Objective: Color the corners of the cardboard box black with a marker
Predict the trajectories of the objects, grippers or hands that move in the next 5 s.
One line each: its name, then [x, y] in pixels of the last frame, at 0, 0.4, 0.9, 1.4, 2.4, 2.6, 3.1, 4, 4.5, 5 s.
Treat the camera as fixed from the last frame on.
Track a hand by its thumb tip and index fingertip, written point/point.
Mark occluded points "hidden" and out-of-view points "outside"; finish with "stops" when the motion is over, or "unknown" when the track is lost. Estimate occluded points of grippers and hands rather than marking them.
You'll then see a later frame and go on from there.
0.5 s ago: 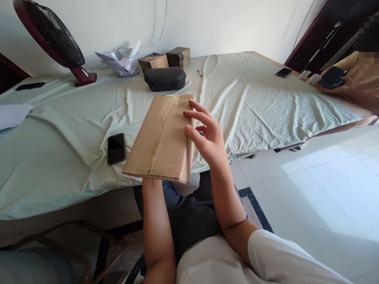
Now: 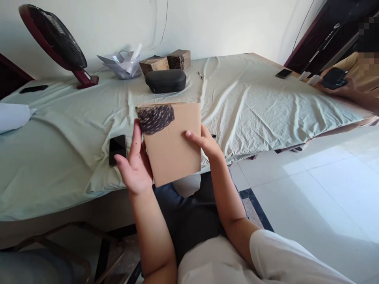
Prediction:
cardboard box with a blackened corner: [172, 142] [181, 138] [175, 126] [174, 127] [159, 142] stops
black marker: [214, 136] [214, 136] [214, 136] [214, 136] [201, 134] [201, 131] [200, 132] [200, 132] [202, 129] [209, 126]
left hand: [118, 154]/[141, 128] [178, 159]/[174, 130] [158, 143]/[141, 124] [161, 145]/[151, 125] [156, 151]/[134, 130] [157, 151]/[135, 131] [157, 153]/[134, 132] stops
right hand: [187, 130]/[181, 122] [202, 121]/[188, 123] [204, 141]/[195, 107] [193, 144]/[195, 103] [199, 135]/[200, 134] [199, 132]/[199, 132] [196, 131]/[199, 133] [196, 132]/[198, 131] [198, 130]/[201, 131] [208, 126]/[201, 118]

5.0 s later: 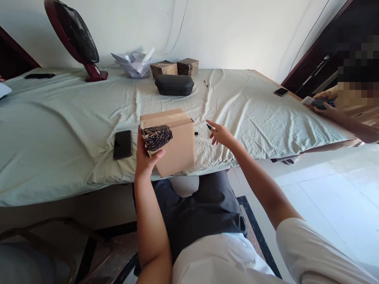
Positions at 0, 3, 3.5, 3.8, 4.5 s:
cardboard box with a blackened corner: [168, 142] hidden [161, 136] stops
black marker: [213, 130] [226, 132] [209, 132] [205, 133] [204, 133]
right hand: [212, 130]/[207, 122] [223, 129]/[220, 125] [210, 136]/[205, 132] [208, 136]/[202, 132] [196, 133]/[193, 131]

